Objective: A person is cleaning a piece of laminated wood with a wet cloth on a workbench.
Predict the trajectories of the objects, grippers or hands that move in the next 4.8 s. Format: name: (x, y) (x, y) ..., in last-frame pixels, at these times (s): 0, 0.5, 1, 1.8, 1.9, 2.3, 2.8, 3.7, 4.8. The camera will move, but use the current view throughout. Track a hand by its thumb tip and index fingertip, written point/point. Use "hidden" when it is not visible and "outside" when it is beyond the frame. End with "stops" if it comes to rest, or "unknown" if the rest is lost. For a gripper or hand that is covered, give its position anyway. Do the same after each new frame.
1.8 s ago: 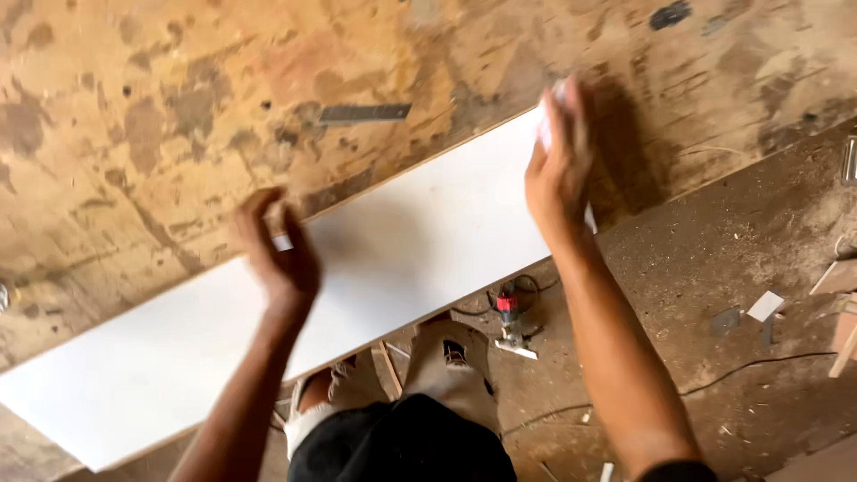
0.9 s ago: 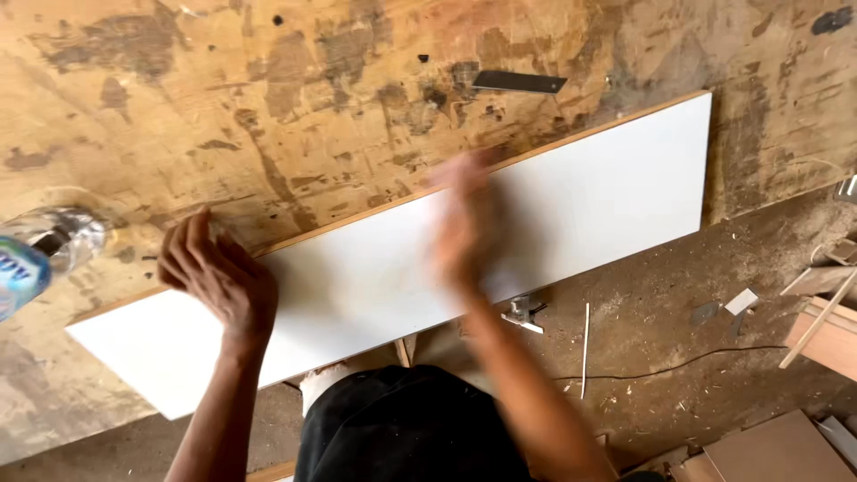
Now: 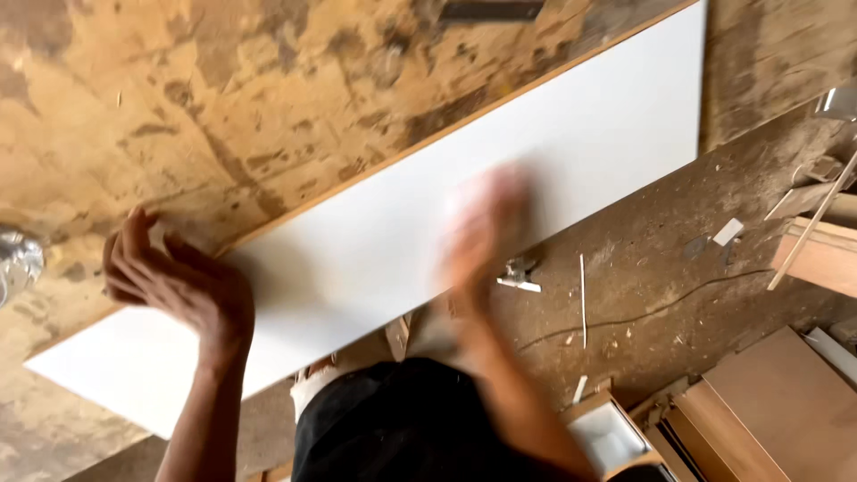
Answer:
white cloth: (471, 201) (537, 153) (664, 159) (682, 152) (663, 162) (663, 172) (675, 163) (632, 184) (633, 186)
left hand: (164, 226)/(152, 202) (175, 228)/(158, 199) (176, 224)/(164, 202) (190, 223)/(174, 204) (189, 217)/(172, 198) (177, 223)/(167, 201) (178, 221)/(167, 201) (178, 217)/(168, 198) (173, 216)/(156, 198)
right hand: (492, 225)/(487, 198) (545, 171)/(560, 138) (648, 154)/(672, 132) (667, 150)/(669, 133) (671, 146)/(674, 130) (671, 157)/(679, 139) (687, 151)/(709, 138) (660, 160)/(661, 148) (667, 158)/(669, 144)

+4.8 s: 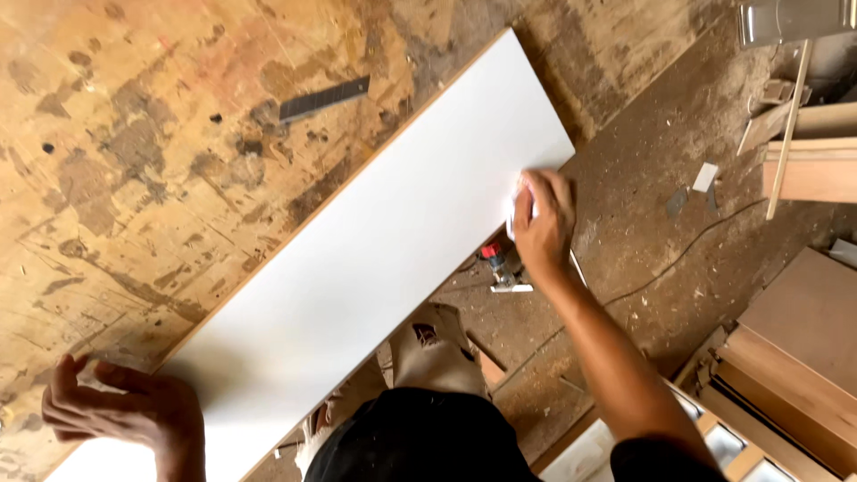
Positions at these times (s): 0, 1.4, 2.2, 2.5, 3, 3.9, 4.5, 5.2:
white cloth: (518, 205) (540, 167) (533, 179) (510, 200) (548, 184) (310, 287) (254, 322) outside
left hand: (92, 375)/(81, 361) (86, 385)/(73, 372) (88, 378)/(72, 366) (84, 381)/(69, 369) (87, 376)/(71, 366) outside outside outside
right hand: (536, 173)/(532, 161) (538, 159)/(532, 151) (541, 159)/(535, 147) (521, 176)/(518, 160) (542, 171)/(541, 159) (333, 240)/(311, 226) (246, 300)/(212, 277) outside

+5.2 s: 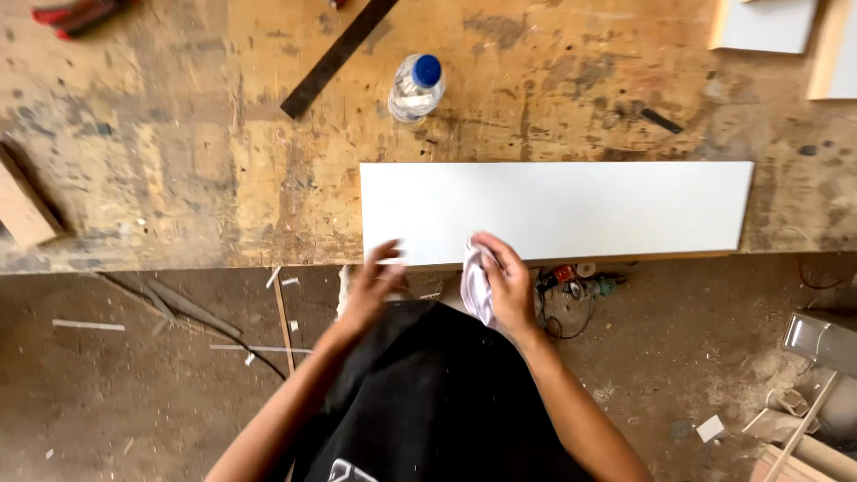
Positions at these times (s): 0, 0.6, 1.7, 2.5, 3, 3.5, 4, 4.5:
white cloth: (477, 281) (479, 249) (524, 277) (567, 265) (536, 243) (566, 222) (553, 167) (516, 160)
clear plastic bottle with blue cap: (416, 88) (416, 88) (416, 88) (430, 192) (402, 176) (452, 157) (400, 68) (382, 88)
left hand: (392, 261)/(389, 237) (466, 254)/(472, 215) (429, 126)/(389, 68) (458, 223)/(526, 184) (439, 203)/(501, 170) (472, 189)/(531, 138) (423, 99)/(395, 26) (381, 159)/(356, 139)
right hand: (473, 261)/(466, 238) (489, 241)/(501, 195) (508, 271)/(524, 253) (589, 244)/(569, 238) (561, 224)/(536, 222) (592, 206)/(574, 198) (547, 176)/(556, 162) (528, 167)/(522, 161)

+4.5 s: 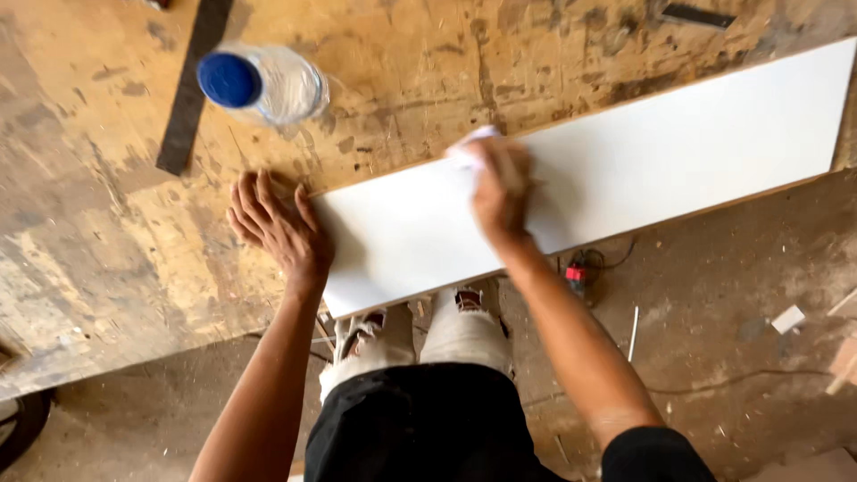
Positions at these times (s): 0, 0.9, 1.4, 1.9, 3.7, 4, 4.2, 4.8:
white cloth: (473, 149) (482, 152) (461, 157) (535, 131) (747, 63) (766, 55) outside (567, 115)
left hand: (300, 195)/(262, 179) (297, 198)/(264, 180) (296, 198)/(262, 179) (293, 196)/(258, 177) (330, 176)/(305, 163) (305, 132)/(291, 122) (215, 200)/(218, 187) (243, 217)/(231, 201)
right hand: (491, 154)/(482, 148) (509, 151)/(503, 143) (487, 155)/(482, 145) (516, 148)/(512, 130) (761, 73)/(787, 38) (800, 51)/(829, 26) outside (576, 115)/(581, 102)

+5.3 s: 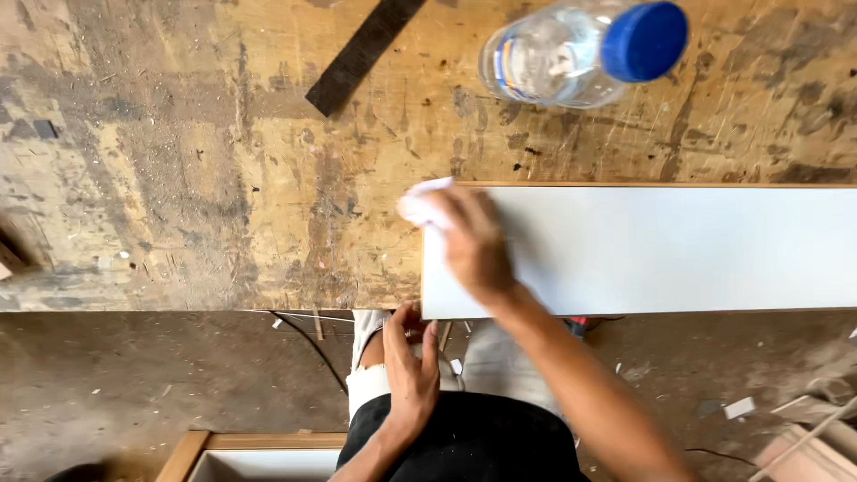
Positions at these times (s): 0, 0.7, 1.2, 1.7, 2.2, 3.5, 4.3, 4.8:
white cloth: (427, 205) (432, 256) (422, 284) (467, 329) (550, 329) (826, 311) outside outside
left hand: (428, 322)/(409, 300) (389, 326)/(421, 317) (368, 309)/(400, 309) (555, 247)/(567, 227) (675, 228)/(689, 172) (661, 231)/(678, 175) (643, 225)/(662, 168) (654, 236)/(672, 179)
right hand: (468, 200)/(458, 182) (446, 257)/(432, 238) (427, 313)/(424, 291) (483, 329)/(496, 311) (546, 332)/(558, 328) (831, 313)/outside outside outside

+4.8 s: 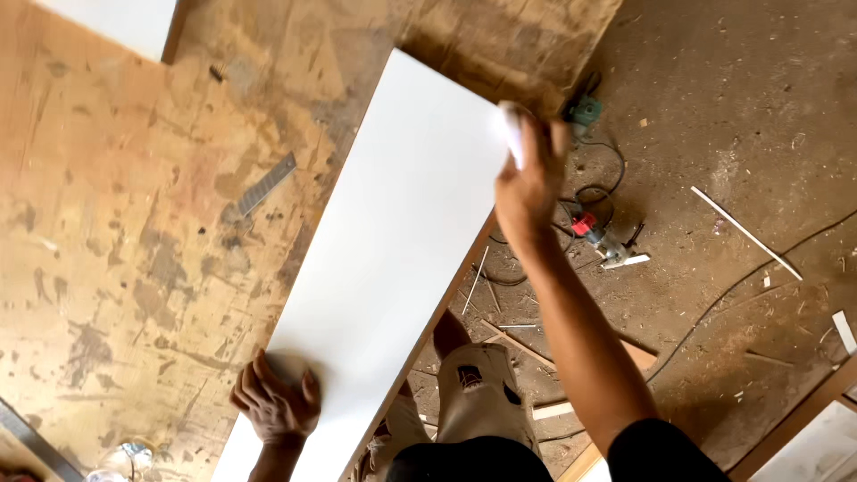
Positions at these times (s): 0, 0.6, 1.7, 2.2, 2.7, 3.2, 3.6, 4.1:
white cloth: (513, 134) (380, 97) (417, 64) (414, 73) (414, 79) (365, 150) (327, 248) (237, 457)
left hand: (309, 377)/(258, 360) (315, 367)/(264, 353) (314, 369)/(267, 354) (313, 383)/(269, 365) (320, 380)/(276, 362) (312, 375)/(264, 352) (241, 422)/(203, 417) outside
right hand: (508, 169)/(500, 130) (407, 115)/(368, 85) (443, 70)/(401, 44) (457, 73)/(416, 58) (430, 89)/(405, 60) (363, 171)/(354, 149) (336, 249)/(317, 241) (240, 454)/(224, 449)

